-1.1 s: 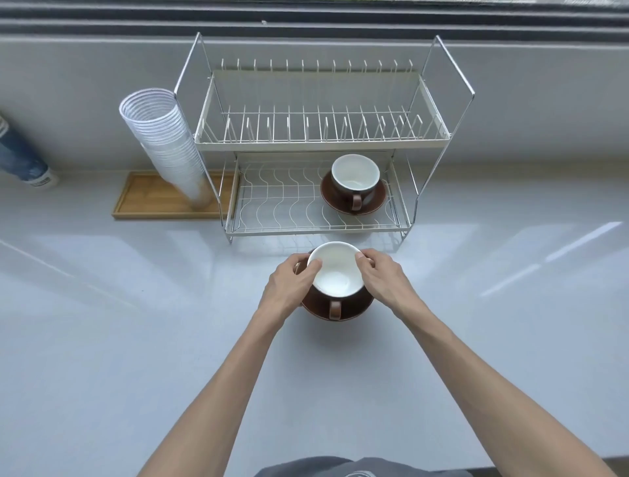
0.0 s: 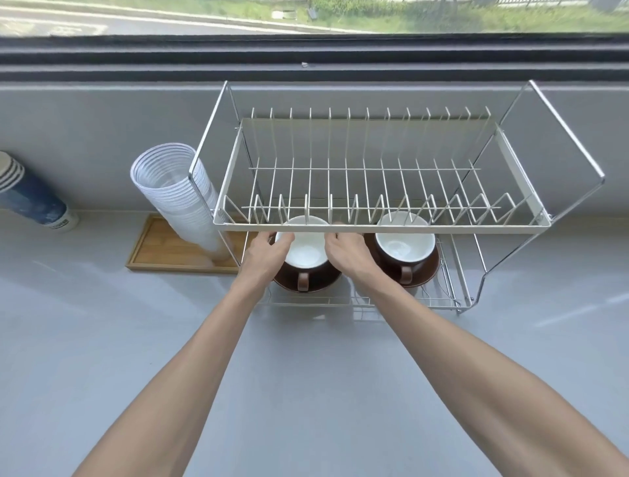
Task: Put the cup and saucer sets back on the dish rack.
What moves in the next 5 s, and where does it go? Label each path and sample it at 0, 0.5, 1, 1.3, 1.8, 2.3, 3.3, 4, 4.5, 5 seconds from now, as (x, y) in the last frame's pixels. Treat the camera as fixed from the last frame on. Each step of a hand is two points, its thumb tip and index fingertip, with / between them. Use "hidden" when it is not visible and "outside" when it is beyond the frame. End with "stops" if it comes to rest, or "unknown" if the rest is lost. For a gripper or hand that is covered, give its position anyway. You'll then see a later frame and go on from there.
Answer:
left hand: (292, 231)/(282, 233) (294, 229)/(274, 233) (308, 244)/(296, 232) (373, 261)/(361, 238) (394, 248)/(377, 234) (384, 241)/(370, 233) (330, 245)/(331, 232) (283, 239)/(277, 239) (278, 242)/(274, 227) (287, 244)/(277, 230)
right hand: (336, 236)/(327, 248) (326, 230)/(319, 234) (343, 240)/(338, 237) (396, 254)/(390, 237) (412, 246)/(421, 232) (436, 236)/(429, 246) (359, 243)/(366, 233) (325, 236)/(331, 237) (329, 238)/(331, 232) (335, 239)/(338, 232)

